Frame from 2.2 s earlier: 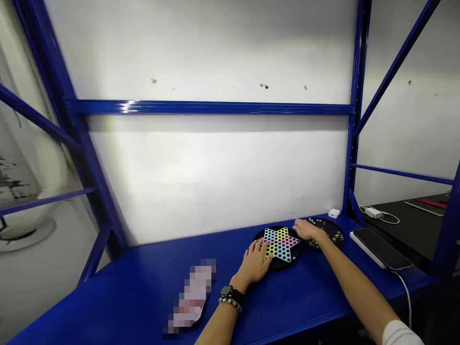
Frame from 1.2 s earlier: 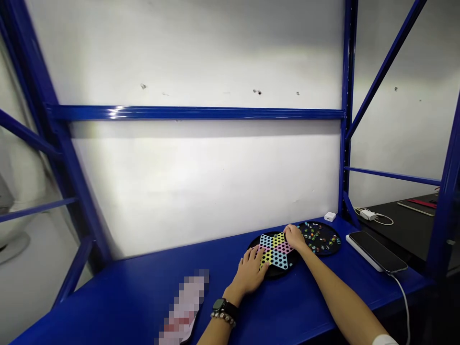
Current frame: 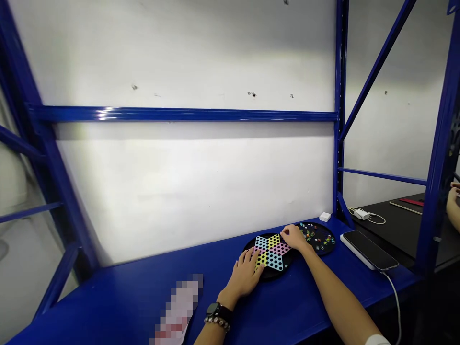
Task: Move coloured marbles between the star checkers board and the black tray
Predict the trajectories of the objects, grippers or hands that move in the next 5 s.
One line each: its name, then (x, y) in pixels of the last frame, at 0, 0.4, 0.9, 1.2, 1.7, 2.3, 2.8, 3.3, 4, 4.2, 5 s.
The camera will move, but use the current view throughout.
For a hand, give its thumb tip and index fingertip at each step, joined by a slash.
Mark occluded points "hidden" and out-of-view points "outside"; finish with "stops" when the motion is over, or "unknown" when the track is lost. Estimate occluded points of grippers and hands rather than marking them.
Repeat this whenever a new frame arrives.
right hand: (282, 232)/(283, 237) (307, 224)/(306, 224) (303, 228)/(305, 232) (303, 228)/(306, 230) (305, 254)/(307, 250) (300, 252)/(300, 249) (294, 241)/(295, 240) (284, 247)/(285, 248) (295, 237)/(300, 242) (310, 218)/(306, 225) (308, 225)/(309, 219)

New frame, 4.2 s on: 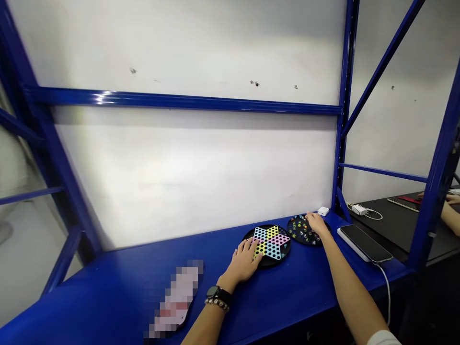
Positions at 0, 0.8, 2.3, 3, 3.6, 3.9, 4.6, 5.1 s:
right hand: (309, 211)/(304, 219) (307, 218)/(307, 213) (290, 229)/(288, 227) (285, 226)/(285, 226) (290, 230)/(290, 231) (327, 232)/(327, 229) (330, 233)/(327, 231) (330, 239)/(328, 238)

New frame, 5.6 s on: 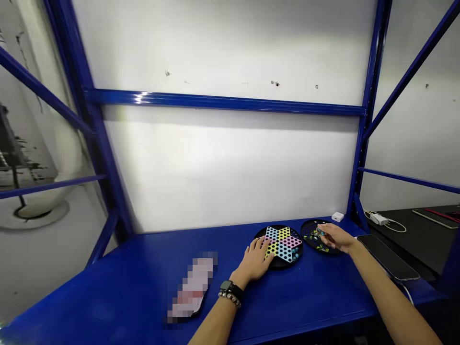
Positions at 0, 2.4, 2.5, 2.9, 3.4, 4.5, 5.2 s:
left hand: (271, 253)/(270, 241) (296, 265)/(299, 253) (295, 263)/(298, 253) (295, 262)/(298, 254) (295, 263)/(298, 256) (295, 268)/(299, 260) (296, 270)/(301, 262)
right hand: (316, 225)/(319, 235) (327, 229)/(328, 240) (327, 229)/(328, 239) (333, 222)/(332, 230) (329, 233)/(323, 231) (322, 241)/(319, 241) (330, 218)/(329, 219)

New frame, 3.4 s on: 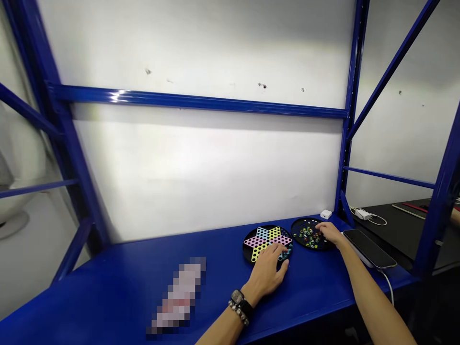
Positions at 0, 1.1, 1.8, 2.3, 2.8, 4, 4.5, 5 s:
left hand: (286, 261)/(289, 253) (286, 266)/(289, 258) (287, 267)/(291, 259) (287, 268)/(292, 261) (287, 268)/(291, 262) (287, 269)/(291, 265) (281, 263)/(291, 267) (281, 264)/(290, 270)
right hand: (319, 230)/(313, 228) (312, 238)/(309, 238) (319, 215)/(318, 216) unknown

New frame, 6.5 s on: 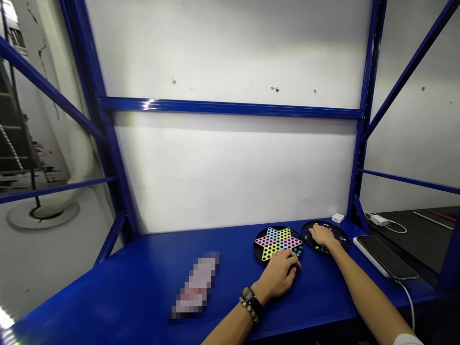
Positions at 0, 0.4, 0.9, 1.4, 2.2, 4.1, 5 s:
left hand: (294, 269)/(301, 271) (292, 265)/(301, 270) (264, 236)/(271, 235) (269, 239)/(276, 239) (273, 241)/(278, 240) (267, 242)/(274, 238) (269, 240)/(275, 238)
right hand: (310, 229)/(314, 232) (312, 230)/(314, 233) (268, 254)/(270, 253) (269, 259)/(268, 258) (271, 261)/(267, 258) (274, 260)/(270, 262) (270, 266)/(269, 266)

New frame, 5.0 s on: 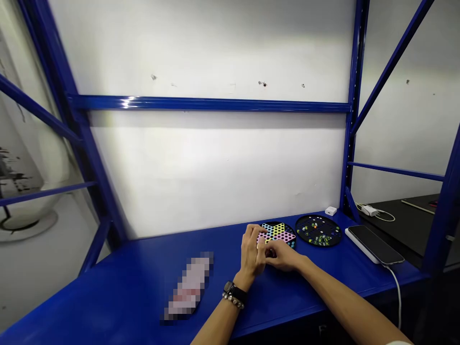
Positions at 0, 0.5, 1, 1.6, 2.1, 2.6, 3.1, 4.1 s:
left hand: (262, 236)/(267, 234) (273, 245)/(273, 250) (264, 235)/(265, 246) (268, 237)/(269, 248) (271, 238)/(271, 248) stops
right hand: (265, 262)/(263, 262) (285, 236)/(283, 233) (324, 236)/(322, 238) (323, 240)/(319, 239) (320, 241)/(319, 239) (326, 215)/(328, 216) (312, 236)/(314, 240) (309, 227)/(308, 225)

